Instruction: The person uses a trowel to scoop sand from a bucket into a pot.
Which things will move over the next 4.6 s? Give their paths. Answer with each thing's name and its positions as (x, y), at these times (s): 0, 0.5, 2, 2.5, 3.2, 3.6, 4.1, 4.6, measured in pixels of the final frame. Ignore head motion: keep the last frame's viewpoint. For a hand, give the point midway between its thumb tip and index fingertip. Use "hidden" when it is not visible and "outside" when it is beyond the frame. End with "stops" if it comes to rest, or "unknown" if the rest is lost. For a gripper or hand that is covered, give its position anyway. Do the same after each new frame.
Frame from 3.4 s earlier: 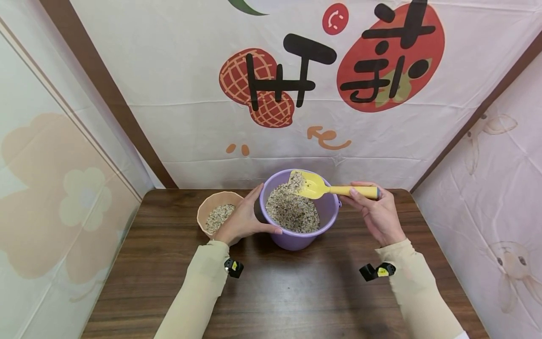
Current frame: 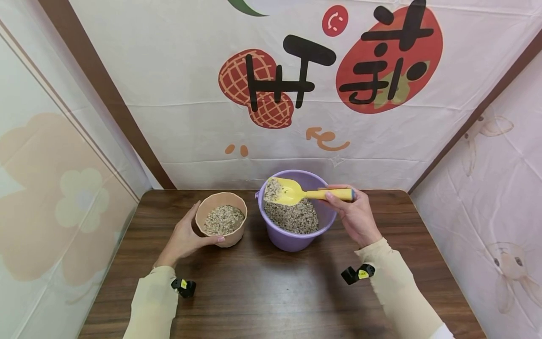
yellow toy trowel with blue tip: (306, 194) (276, 197) (264, 193) (266, 194) (266, 189) (270, 190) (282, 192) (305, 194)
right hand: (315, 190) (281, 192) (260, 189) (261, 190) (260, 187) (267, 187) (287, 188) (312, 191)

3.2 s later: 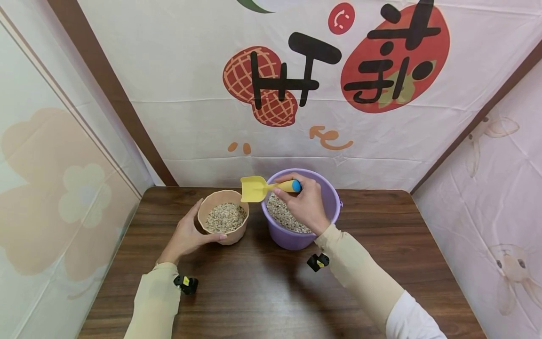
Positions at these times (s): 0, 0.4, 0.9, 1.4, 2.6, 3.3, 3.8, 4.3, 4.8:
yellow toy trowel with blue tip: (269, 187) (273, 189) (285, 190) (308, 193) (331, 201) stops
right hand: (264, 185) (270, 185) (291, 186) (315, 190) (338, 197) stops

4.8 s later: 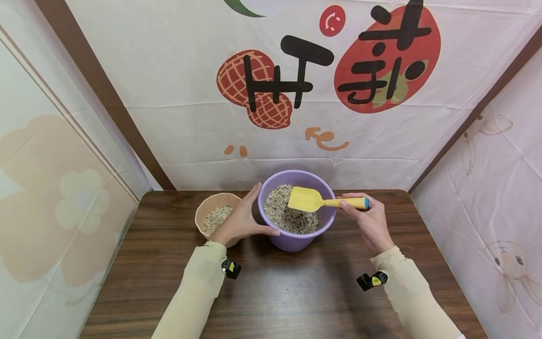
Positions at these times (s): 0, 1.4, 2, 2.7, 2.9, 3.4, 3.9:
yellow toy trowel with blue tip: (326, 202) (322, 200) (317, 194) (307, 196) (306, 198) (305, 199) (303, 202)
right hand: (330, 198) (320, 193) (315, 187) (305, 188) (303, 190) (301, 192) (300, 195)

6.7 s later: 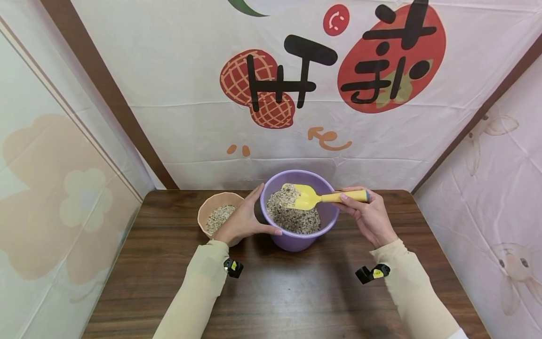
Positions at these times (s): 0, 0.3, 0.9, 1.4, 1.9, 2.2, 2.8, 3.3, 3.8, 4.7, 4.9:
yellow toy trowel with blue tip: (322, 199) (322, 199) (321, 200) (320, 200) (313, 199) (298, 200) (267, 205) (253, 207) (252, 208) (256, 208) (258, 208)
left hand: (262, 205) (260, 205) (226, 199) (204, 209) (202, 217) (202, 217) unknown
right hand: (330, 193) (330, 193) (328, 194) (327, 194) (321, 193) (306, 194) (270, 196) (253, 200) stops

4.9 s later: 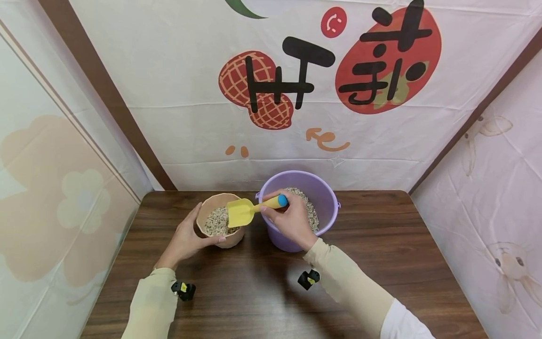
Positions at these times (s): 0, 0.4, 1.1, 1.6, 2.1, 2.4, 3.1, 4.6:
yellow toy trowel with blue tip: (257, 208) (264, 204) (298, 196) (325, 194) (353, 191) (370, 192) (386, 200) (370, 232)
right hand: (251, 204) (266, 197) (305, 190) (334, 190) (364, 188) (380, 191) (394, 199) (372, 230)

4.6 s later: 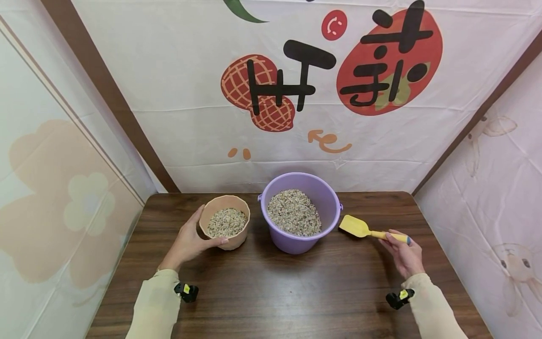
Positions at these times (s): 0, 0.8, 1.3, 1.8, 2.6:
right hand: (375, 231) (372, 231) (371, 236) (371, 241) (370, 243)

